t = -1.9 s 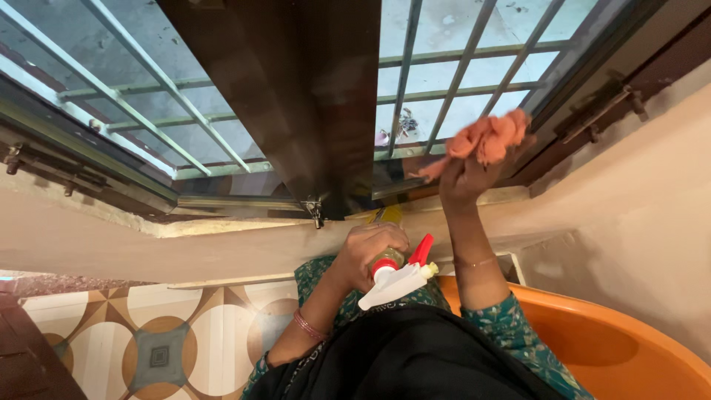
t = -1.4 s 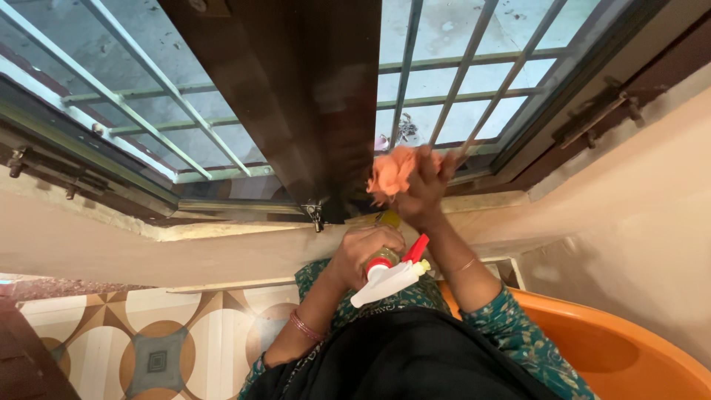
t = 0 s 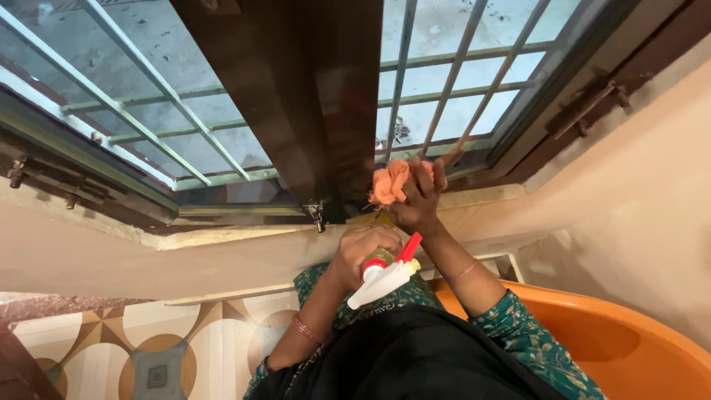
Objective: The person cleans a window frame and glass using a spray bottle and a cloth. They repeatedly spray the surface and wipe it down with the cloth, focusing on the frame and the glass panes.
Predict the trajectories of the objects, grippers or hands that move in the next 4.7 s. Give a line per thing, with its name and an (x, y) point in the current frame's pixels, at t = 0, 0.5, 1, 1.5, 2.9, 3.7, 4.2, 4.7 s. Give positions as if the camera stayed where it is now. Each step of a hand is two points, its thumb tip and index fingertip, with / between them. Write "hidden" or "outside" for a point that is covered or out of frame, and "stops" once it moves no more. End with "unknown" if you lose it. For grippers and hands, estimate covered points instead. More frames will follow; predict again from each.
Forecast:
spray bottle with white and red trigger: (379, 257) (382, 259) (381, 256) (387, 256) (379, 266) (354, 280) (366, 275) (374, 269)
orange cleaning cloth: (398, 181) (551, 94) (392, 143) (464, 147) (465, 178) (355, 133) (369, 210) (427, 182)
left hand: (402, 269)/(391, 250) (404, 274)/(396, 254) (404, 272)/(395, 248) (407, 275)/(400, 250) (400, 282)/(395, 260) (374, 293)/(367, 270) (382, 287)/(379, 262) (393, 282)/(388, 258)
right hand: (374, 191)/(387, 174) (473, 126)/(497, 101) (379, 145)/(393, 127) (416, 145)/(441, 121) (446, 186)/(468, 175) (335, 152)/(343, 127) (388, 220)/(383, 216) (402, 192)/(411, 175)

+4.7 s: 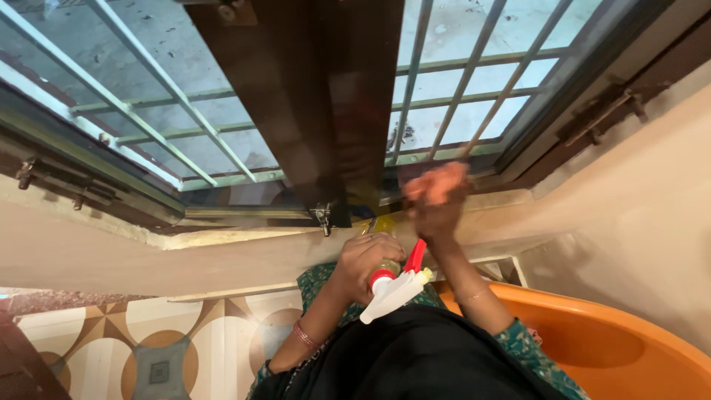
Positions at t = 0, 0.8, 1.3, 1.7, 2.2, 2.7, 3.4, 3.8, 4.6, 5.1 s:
spray bottle with white and red trigger: (384, 269) (381, 266) (379, 264) (378, 262) (378, 262) (366, 276) (351, 285) (371, 284) (376, 269) (374, 267)
orange cleaning cloth: (437, 183) (445, 174) (614, 68) (544, 142) (450, 198) (475, 194) (362, 211) (372, 144) (551, 108) (410, 149)
left hand: (403, 282)/(399, 259) (401, 277)/(393, 256) (399, 276)/(391, 257) (397, 275)/(392, 255) (402, 272)/(393, 253) (393, 287)/(382, 265) (375, 293)/(367, 271) (394, 298)/(388, 269) (399, 282)/(389, 260) (394, 279)/(385, 257)
right hand: (412, 193)/(421, 176) (377, 191)/(388, 170) (466, 87)/(487, 59) (514, 140)/(530, 130) (432, 199)/(435, 195) (469, 197)/(485, 172) (362, 219)/(363, 206) (347, 158)/(355, 136) (435, 105)/(479, 75) (395, 154)/(409, 132)

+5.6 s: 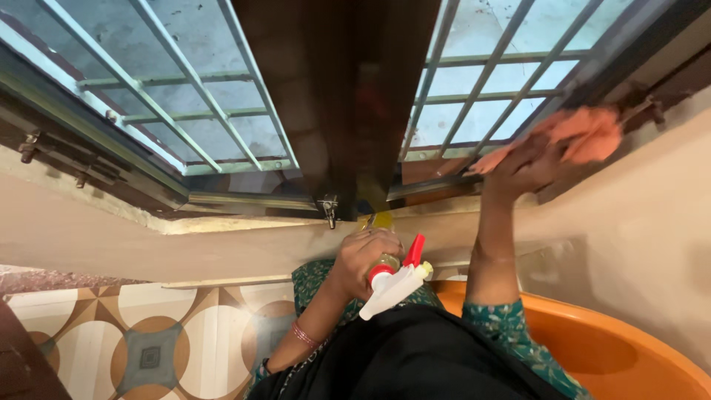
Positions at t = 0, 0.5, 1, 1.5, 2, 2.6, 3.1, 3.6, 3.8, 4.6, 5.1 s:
spray bottle with white and red trigger: (382, 263) (375, 268) (265, 285) (104, 268) (121, 259) (116, 273) (113, 273) (107, 271) (110, 275) (122, 273) (109, 269)
orange cleaning cloth: (569, 136) (418, 192) (455, 208) (348, 158) (238, 204) (197, 192) (67, 119) (164, 205) (85, 154) (158, 188) (246, 188)
left hand: (402, 274)/(397, 254) (396, 280)/(391, 259) (289, 301)/(278, 276) (128, 271)/(130, 250) (145, 267)/(135, 245) (139, 285)/(132, 261) (130, 293)/(128, 264) (130, 283)/(125, 258) (126, 296)/(127, 263) (140, 292)/(137, 261) (126, 282)/(125, 259)
right hand: (553, 123)/(567, 109) (458, 197)/(463, 184) (440, 215)/(446, 201) (325, 166)/(345, 140) (239, 218)/(231, 208) (188, 209)/(181, 194) (69, 144)/(50, 108) (165, 221)/(171, 204) (76, 179)/(76, 145) (148, 199)/(172, 197) (202, 175)/(213, 156)

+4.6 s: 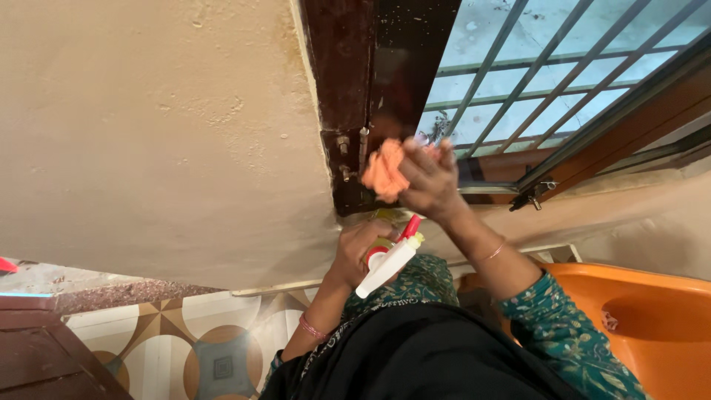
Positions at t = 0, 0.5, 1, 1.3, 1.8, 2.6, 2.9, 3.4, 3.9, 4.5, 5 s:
spray bottle with white and red trigger: (380, 250) (376, 245) (377, 247) (377, 246) (388, 247) (393, 245) (393, 248) (389, 235) (393, 237) stops
orange cleaning cloth: (388, 170) (529, 155) (520, 103) (578, 140) (573, 132) (452, 194) (474, 199) (507, 199) (510, 176) (519, 196) (518, 196)
left hand: (404, 265)/(393, 237) (399, 255)/(389, 235) (403, 256)/(391, 233) (403, 256)/(390, 234) (414, 260)/(402, 233) (419, 257)/(406, 232) (419, 259)/(408, 233) (418, 242)/(404, 221) (419, 245)/(408, 223) stops
right hand: (383, 180)/(395, 179) (460, 150)/(481, 130) (484, 116)/(529, 86) (541, 148)/(560, 127) (508, 127)/(558, 110) (451, 204)/(448, 202) (459, 208)/(473, 194) (498, 204)/(508, 193) (500, 184)/(517, 164) (515, 194)/(523, 207) (513, 199)/(519, 200)

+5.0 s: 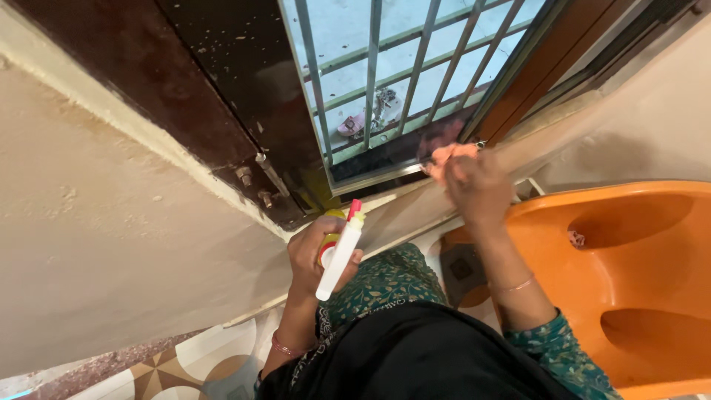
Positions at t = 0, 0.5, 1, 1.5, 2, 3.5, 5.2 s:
spray bottle with white and red trigger: (332, 247) (331, 240) (338, 254) (334, 273) (330, 274) (310, 262) (484, 195)
orange cleaning cloth: (452, 159) (350, 192) (419, 174) (286, 142) (304, 208) (359, 167) outside
left hand: (363, 245)/(344, 228) (362, 240)/(341, 218) (369, 255)/(347, 235) (361, 276)/(341, 257) (356, 269)/(339, 252) (340, 257)/(323, 234) (516, 207)/(499, 179)
right hand: (449, 163)/(454, 163) (351, 214)/(352, 201) (413, 182)/(418, 174) (290, 152)/(285, 151) (322, 216)/(312, 216) (343, 176)/(350, 157) (613, 3)/outside

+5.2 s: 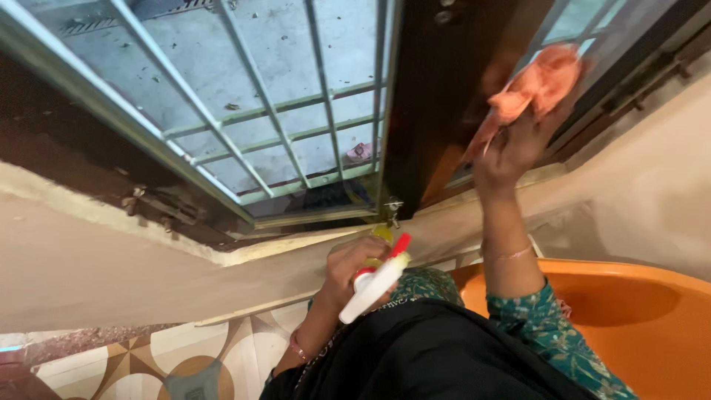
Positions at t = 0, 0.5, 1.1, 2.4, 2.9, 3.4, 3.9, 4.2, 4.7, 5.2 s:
spray bottle with white and red trigger: (370, 270) (446, 243) (494, 218) (466, 203) (441, 220) (464, 229) (477, 208) (483, 206) (480, 198) (500, 249)
orange cleaning cloth: (535, 87) (475, 145) (504, 134) (471, 138) (507, 132) (597, 60) (552, 103) (477, 140) (497, 147) (526, 128)
left hand: (398, 287)/(386, 257) (472, 250)/(461, 230) (516, 239)/(513, 212) (492, 204)/(474, 183) (455, 223)/(448, 203) (483, 235)/(478, 212) (495, 202)/(485, 183) (501, 199)/(490, 182) (506, 200)/(488, 177) (509, 207)/(510, 187)
right hand: (510, 113)/(520, 88) (464, 156)/(499, 128) (491, 148)/(527, 117) (479, 132)/(492, 113) (491, 148)/(509, 133) (565, 82)/(600, 50) (532, 124)/(543, 103) (465, 155)/(479, 140) (474, 163)/(491, 141) (507, 141)/(526, 132)

